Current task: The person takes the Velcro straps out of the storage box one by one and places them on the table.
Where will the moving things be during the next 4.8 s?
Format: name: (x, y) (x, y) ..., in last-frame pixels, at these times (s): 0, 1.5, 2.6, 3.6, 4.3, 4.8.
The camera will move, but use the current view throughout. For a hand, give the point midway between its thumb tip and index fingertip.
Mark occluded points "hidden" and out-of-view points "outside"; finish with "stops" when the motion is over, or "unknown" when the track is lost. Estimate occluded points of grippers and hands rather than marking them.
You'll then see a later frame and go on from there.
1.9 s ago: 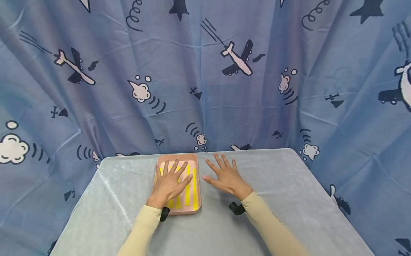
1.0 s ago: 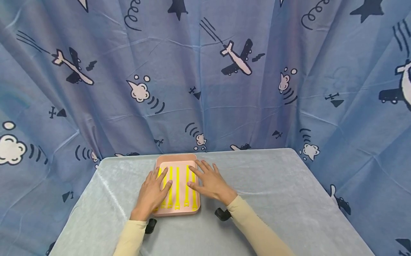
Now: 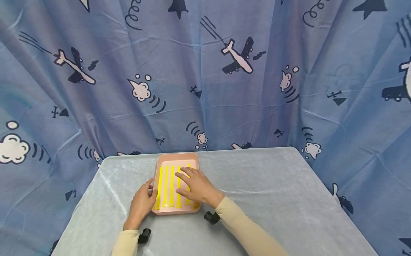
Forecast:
right hand: (183, 182) (167, 182) (168, 188) (167, 190) stops

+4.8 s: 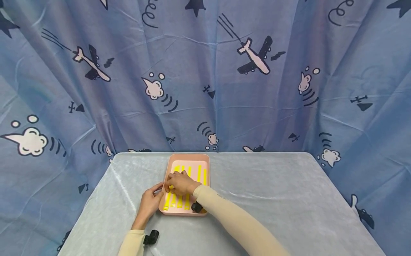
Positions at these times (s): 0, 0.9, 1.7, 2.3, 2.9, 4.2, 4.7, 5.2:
yellow Velcro strap: (171, 188) (169, 187) (169, 183) (181, 174) (193, 177) (218, 181) stops
right hand: (177, 191) (172, 188) (178, 181) (188, 174) (199, 167) (225, 171) stops

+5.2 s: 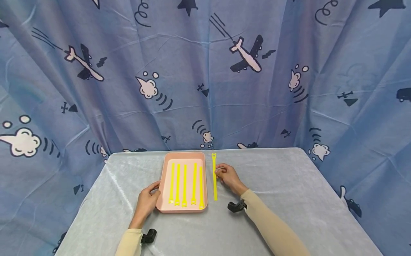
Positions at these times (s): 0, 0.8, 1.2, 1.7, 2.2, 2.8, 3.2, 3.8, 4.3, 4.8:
right hand: (222, 169) (222, 172) (223, 170) (222, 169) (218, 169) (207, 170) (196, 170) (185, 171) (180, 174) (176, 178)

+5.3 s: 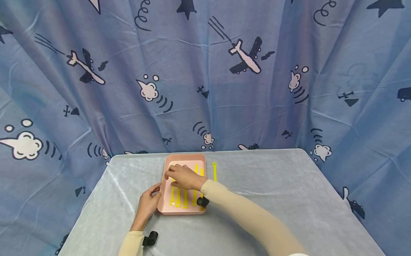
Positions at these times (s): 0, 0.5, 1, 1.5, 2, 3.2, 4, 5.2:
yellow Velcro strap: (173, 185) (173, 185) (173, 185) (172, 186) (171, 185) (166, 181) (175, 171) (190, 173)
right hand: (176, 182) (178, 184) (178, 186) (178, 188) (177, 189) (175, 181) (179, 171) (196, 161)

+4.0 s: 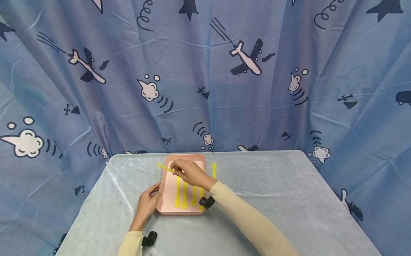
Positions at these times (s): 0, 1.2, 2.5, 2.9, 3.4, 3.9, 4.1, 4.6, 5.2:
yellow Velcro strap: (175, 171) (190, 173) (218, 177) (223, 180) stops
right hand: (179, 171) (196, 162) (225, 166) (230, 169) (231, 170) stops

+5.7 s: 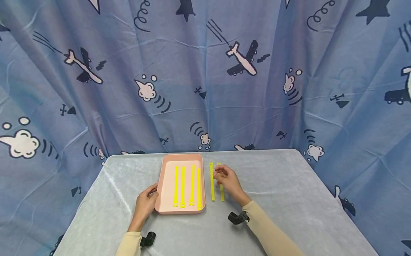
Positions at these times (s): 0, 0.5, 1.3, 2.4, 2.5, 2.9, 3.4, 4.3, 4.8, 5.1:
right hand: (221, 171) (214, 170) (196, 169) (180, 179) (179, 181) (177, 187) (179, 189) stops

